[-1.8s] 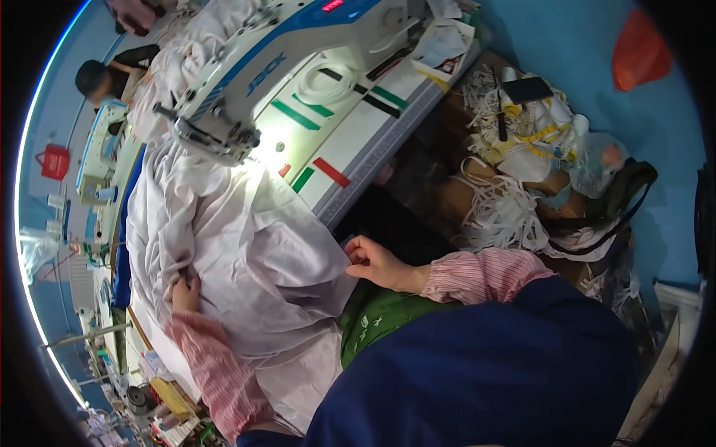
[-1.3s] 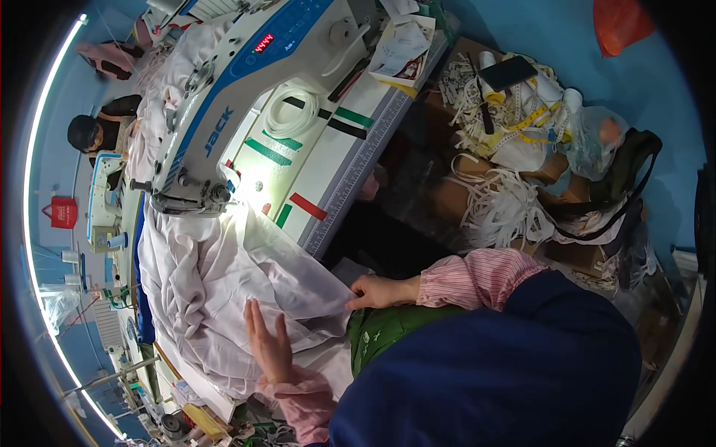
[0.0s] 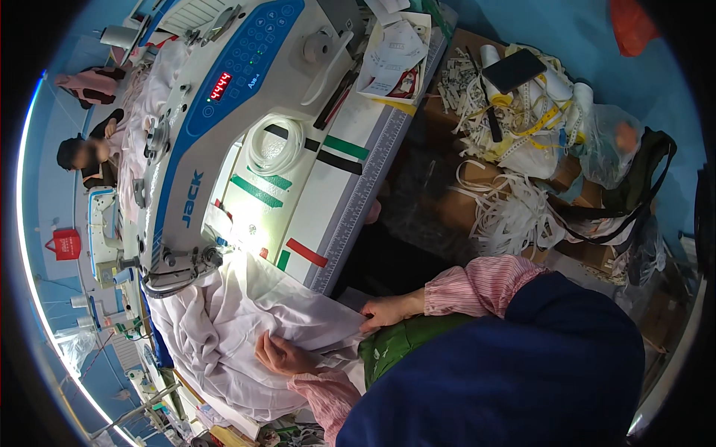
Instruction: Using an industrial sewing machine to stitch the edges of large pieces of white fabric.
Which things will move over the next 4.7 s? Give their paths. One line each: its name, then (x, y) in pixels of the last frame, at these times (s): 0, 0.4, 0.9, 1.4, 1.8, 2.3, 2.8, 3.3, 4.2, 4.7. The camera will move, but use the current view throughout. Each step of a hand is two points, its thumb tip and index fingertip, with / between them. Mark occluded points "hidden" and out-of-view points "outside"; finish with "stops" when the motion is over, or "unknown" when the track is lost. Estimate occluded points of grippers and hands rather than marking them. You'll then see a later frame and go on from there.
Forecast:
right hand: (361, 333)/(360, 327) (363, 318)/(359, 316) (358, 307)/(352, 311) stops

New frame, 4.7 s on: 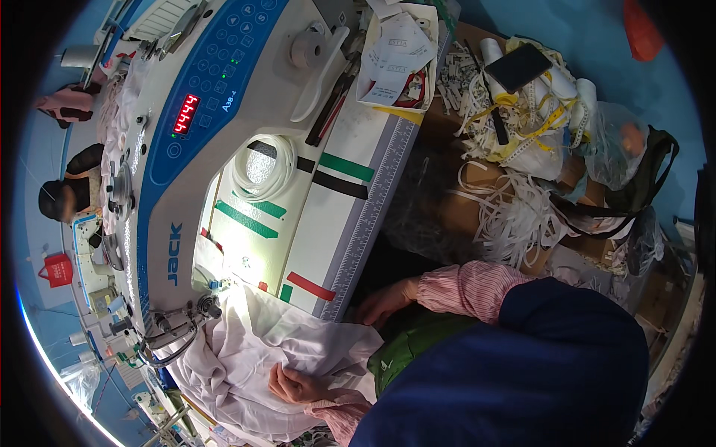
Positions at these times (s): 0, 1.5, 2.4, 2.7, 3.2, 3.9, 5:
right hand: (365, 325)/(355, 328) (364, 326)/(355, 328) (365, 325)/(355, 327) (365, 325)/(355, 326) (364, 325)/(355, 326) (362, 322)/(352, 324) (359, 348)/(359, 335)

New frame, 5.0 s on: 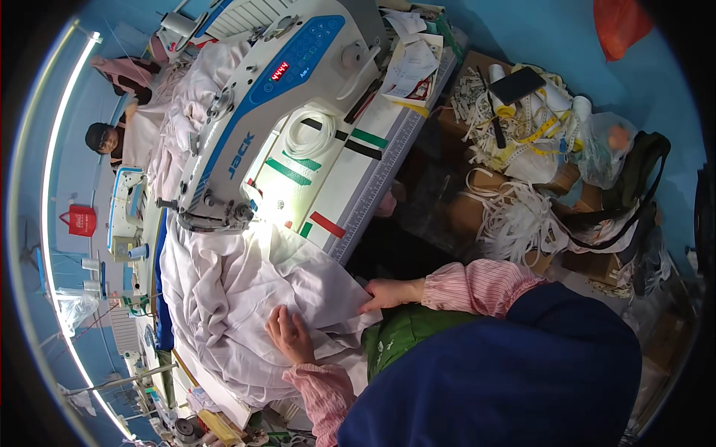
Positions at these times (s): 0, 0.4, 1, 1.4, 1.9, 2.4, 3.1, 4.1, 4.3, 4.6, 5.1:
large white fabric sheet: (255, 299) (255, 300) (253, 302) (256, 303) (259, 308) (266, 334) (270, 323) (242, 302) stops
left hand: (293, 318)/(283, 310) (335, 329)/(335, 318) (341, 338)/(341, 332) (344, 341)/(337, 332) (332, 355)/(332, 354) (367, 374)/(366, 369) (405, 349)/(402, 344) (316, 263)/(301, 247) (291, 249)/(287, 239) (283, 260)/(285, 255) (322, 275)/(307, 258)
right hand: (357, 314)/(360, 307) (359, 313)/(362, 307) (367, 320)/(366, 314) (375, 313)/(375, 315) (375, 288)/(373, 289) (394, 336)/(399, 336) (414, 347)/(417, 338) (399, 305)/(387, 308) stops

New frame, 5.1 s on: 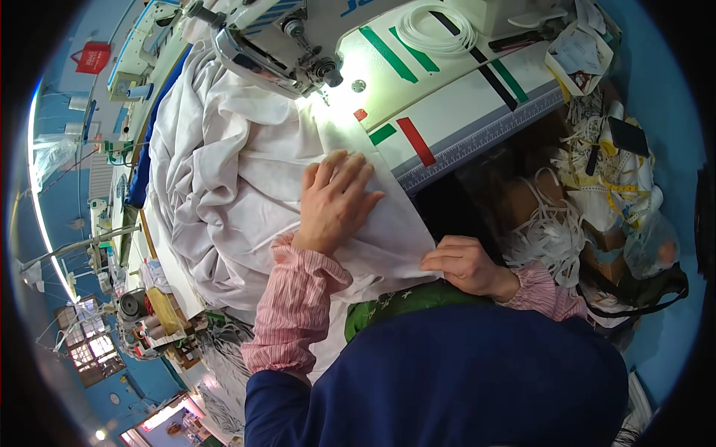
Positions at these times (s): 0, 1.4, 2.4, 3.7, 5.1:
large white fabric sheet: (264, 192) (264, 191) (241, 174) (275, 234) (286, 256)
left hand: (375, 193)/(370, 166) (423, 206)/(427, 199) (330, 119)/(321, 102) (359, 280)/(354, 264) (424, 331)/(429, 323)
right hand: (439, 268)/(427, 265) (407, 221)/(393, 214) (364, 143)/(349, 141) (422, 293)/(422, 290) (440, 341)/(450, 333)

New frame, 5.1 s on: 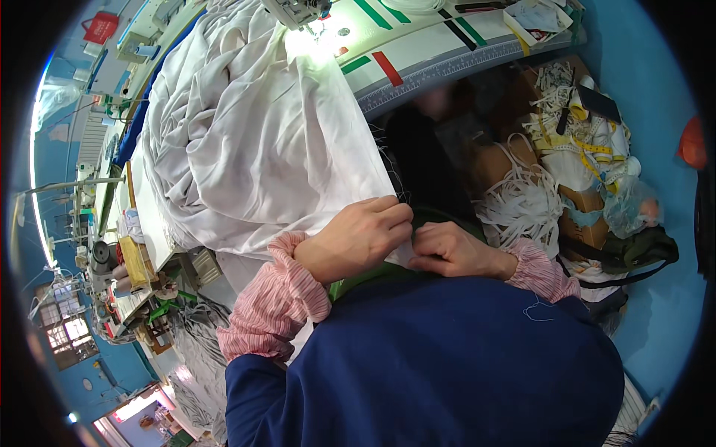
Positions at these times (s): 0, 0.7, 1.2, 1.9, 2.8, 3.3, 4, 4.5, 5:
large white fabric sheet: (260, 151) (249, 119) (242, 97) (230, 99) (235, 164) (238, 139) (233, 154) (171, 168) (230, 94)
left hand: (392, 245)/(397, 234) (352, 137)/(351, 113) (330, 95)/(331, 73) (311, 64)/(313, 53) (229, 268)/(217, 258) (226, 181)/(216, 161) (221, 241)/(222, 232) (130, 176)/(125, 167) (220, 81)/(217, 82)
right hand: (411, 264)/(421, 258) (413, 188)/(400, 178) (393, 153)/(376, 142) (371, 89)/(357, 83) (312, 256)/(306, 236) (403, 79)/(382, 82) (317, 160)/(307, 147) (323, 130)/(315, 120) (284, 143)/(292, 115)

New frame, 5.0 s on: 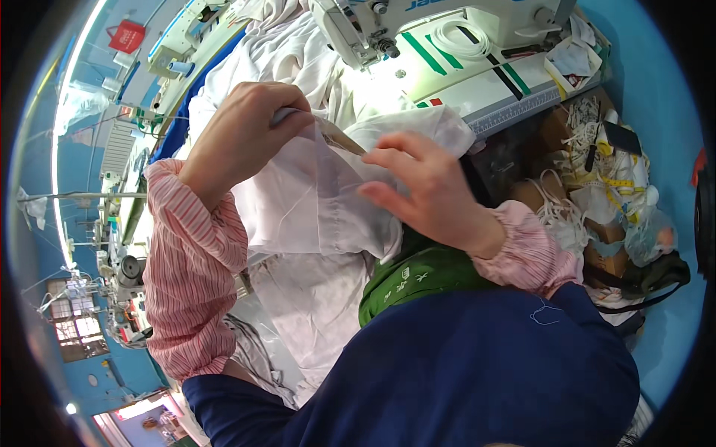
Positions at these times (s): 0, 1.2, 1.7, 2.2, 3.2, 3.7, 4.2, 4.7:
large white fabric sheet: (315, 134) (332, 145) (330, 143) (339, 144) (301, 137) (319, 155) (241, 197) (210, 278)
left hand: (307, 120)/(300, 119) (258, 122)/(253, 125) (229, 135)/(226, 136) (201, 165)/(201, 172) (364, 159)/(369, 132) (260, 194)/(262, 179) unknown
right hand: (369, 188)/(375, 161) (405, 164)/(404, 146) (421, 178)/(420, 171) (466, 161)/(471, 158) (390, 150)/(387, 130) (434, 118)/(421, 77) (482, 155)/(469, 123) (244, 223)/(230, 217)

